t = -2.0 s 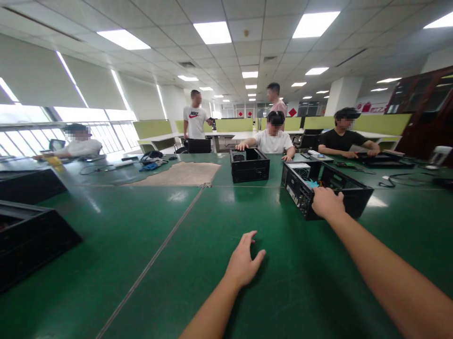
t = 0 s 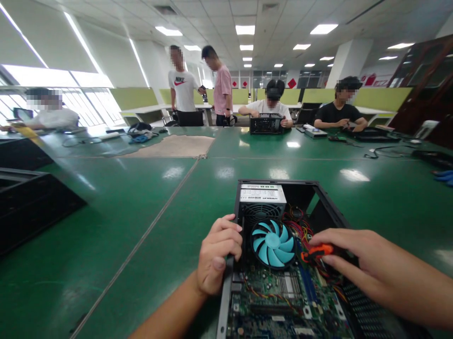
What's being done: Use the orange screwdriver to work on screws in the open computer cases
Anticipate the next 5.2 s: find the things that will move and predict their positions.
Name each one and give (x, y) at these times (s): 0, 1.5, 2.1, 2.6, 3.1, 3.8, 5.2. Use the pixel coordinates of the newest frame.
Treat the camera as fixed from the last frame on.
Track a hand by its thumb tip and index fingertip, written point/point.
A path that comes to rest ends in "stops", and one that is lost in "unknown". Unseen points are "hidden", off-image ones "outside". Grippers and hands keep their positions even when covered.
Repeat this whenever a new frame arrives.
orange screwdriver: (316, 251) (260, 259) (257, 264) hidden hidden hidden hidden
open computer case with teal fan: (290, 264) (292, 270) (295, 275) (299, 280) (278, 176) (268, 123) (268, 123)
open computer case with black fan: (266, 123) (266, 123) (266, 123) (266, 123) (266, 123) (314, 155) (318, 246)
left hand: (221, 261)/(237, 269) (227, 264)/(240, 269) (232, 276)/(241, 275) outside unknown
right hand: (324, 255)/(307, 247) (273, 268)/(261, 272) (272, 265)/(260, 267) unknown

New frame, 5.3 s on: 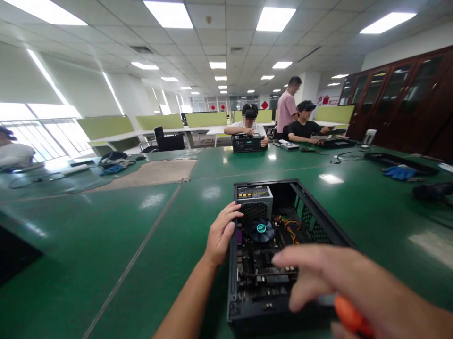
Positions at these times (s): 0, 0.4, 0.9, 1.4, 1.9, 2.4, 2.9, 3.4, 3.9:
orange screwdriver: (352, 315) (305, 213) (274, 200) (274, 206) (274, 208) (275, 203) (250, 209) (250, 212) (250, 213)
right hand: (325, 281)/(284, 246) (291, 191)/(281, 181) (272, 206)/(265, 194) (273, 209)/(266, 203) (272, 210)/(266, 205) (272, 205)/(264, 196) (247, 208)/(239, 204) stops

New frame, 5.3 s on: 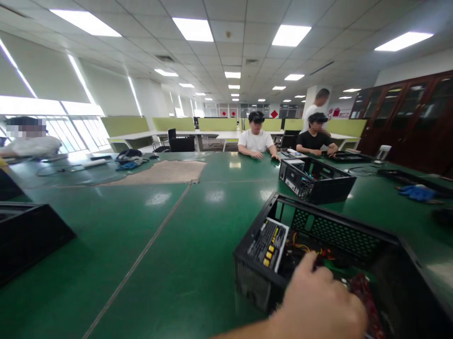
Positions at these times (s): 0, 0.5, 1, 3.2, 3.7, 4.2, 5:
orange screwdriver: hidden (282, 239) hidden hidden hidden (330, 272) (299, 296)
open computer case with teal fan: (316, 180) (316, 180) (316, 180) (328, 268) (305, 269) (282, 270) (282, 270)
open computer case with black fan: (329, 273) (264, 156) stops

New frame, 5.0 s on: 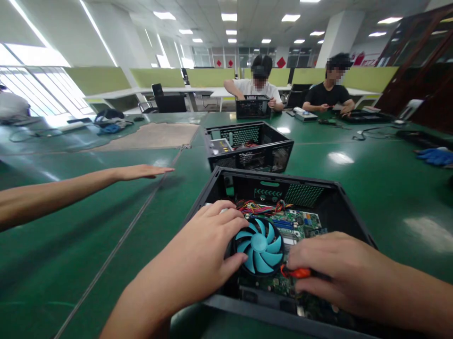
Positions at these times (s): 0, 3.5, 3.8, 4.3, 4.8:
orange screwdriver: (295, 272) hidden (257, 200) (270, 252) (295, 248)
open computer case with black fan: (253, 106) (253, 106) (253, 106) (253, 106) (290, 143)
open computer case with red fan: (249, 148) (238, 203) (255, 105) stops
right hand: (299, 284)/(294, 279) (279, 223)/(266, 193) (253, 201)/(245, 188) (277, 261)/(254, 250) (270, 254)/(255, 240)

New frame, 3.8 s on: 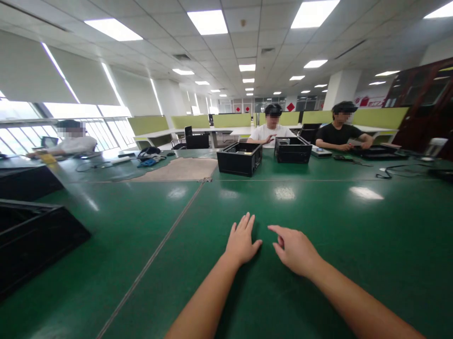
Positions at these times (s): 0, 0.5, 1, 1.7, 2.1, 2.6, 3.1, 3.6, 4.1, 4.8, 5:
orange screwdriver: (280, 242) (300, 316) (334, 316) (314, 324) (313, 287) (312, 240) (314, 243) (317, 245) (317, 247) (315, 243) (305, 253)
open computer case with black fan: (292, 150) (292, 150) (316, 186) (322, 191) (329, 278) (302, 323) (291, 297) (291, 295) (292, 297) stops
left hand: (259, 240)/(253, 215) (260, 267)/(260, 252) (320, 213)/(320, 196) (307, 188)/(301, 197) (240, 264)/(242, 267) (205, 287)/(206, 300) stops
right hand: (276, 243)/(267, 226) (311, 332)/(280, 309) (300, 320)/(280, 295) (303, 326)/(289, 304) unknown

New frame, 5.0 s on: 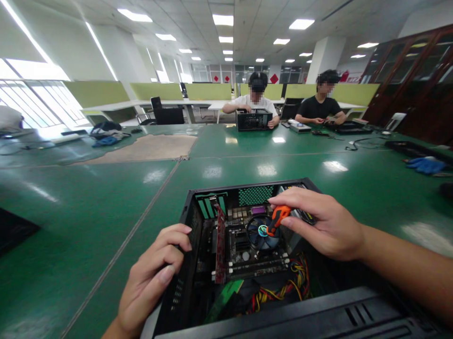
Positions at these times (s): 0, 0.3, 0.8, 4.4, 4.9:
orange screwdriver: (277, 219) (270, 225) (274, 223) hidden hidden
open computer case with black fan: (265, 262) (266, 262) (267, 262) (83, 204) (83, 204)
right hand: (286, 223)/(269, 207) (278, 227)/(259, 212) (280, 227)/(264, 212) unknown

